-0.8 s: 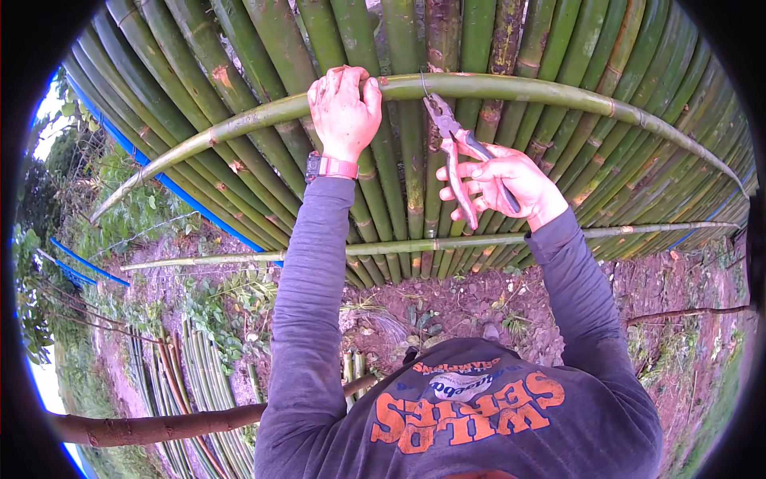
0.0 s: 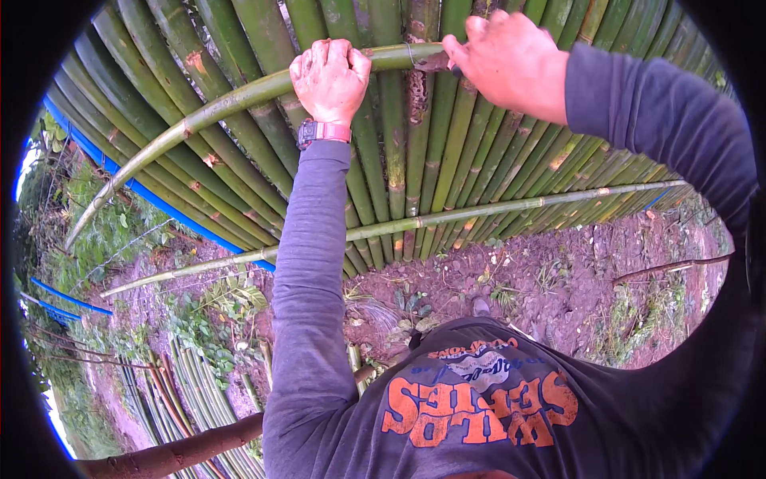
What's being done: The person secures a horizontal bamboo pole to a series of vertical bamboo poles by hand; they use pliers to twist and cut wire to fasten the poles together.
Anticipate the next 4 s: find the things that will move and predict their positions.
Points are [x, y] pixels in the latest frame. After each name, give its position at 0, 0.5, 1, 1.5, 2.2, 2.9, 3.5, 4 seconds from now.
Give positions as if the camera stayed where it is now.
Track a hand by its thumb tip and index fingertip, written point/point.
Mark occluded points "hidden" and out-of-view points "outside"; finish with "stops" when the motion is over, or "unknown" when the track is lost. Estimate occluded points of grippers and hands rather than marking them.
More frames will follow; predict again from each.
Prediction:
red and grey handled pliers: [455, 62] [473, 121] [445, 104] [450, 104] [439, 110] [482, 132] [460, 92] [513, 152]
left hand: [353, 51]/[347, 52] [345, 58]/[342, 56] [337, 61]/[333, 56] [334, 62]/[332, 56] [332, 60]/[331, 55] [365, 60]/[349, 50] [359, 64]/[343, 54] [354, 72]/[338, 62]
right hand: [484, 66]/[458, 36] [499, 151]/[480, 114] [471, 122]/[430, 112] [473, 126]/[436, 112] [453, 134]/[424, 114] [521, 122]/[499, 115] [500, 108]/[486, 110] [518, 175]/[503, 156]

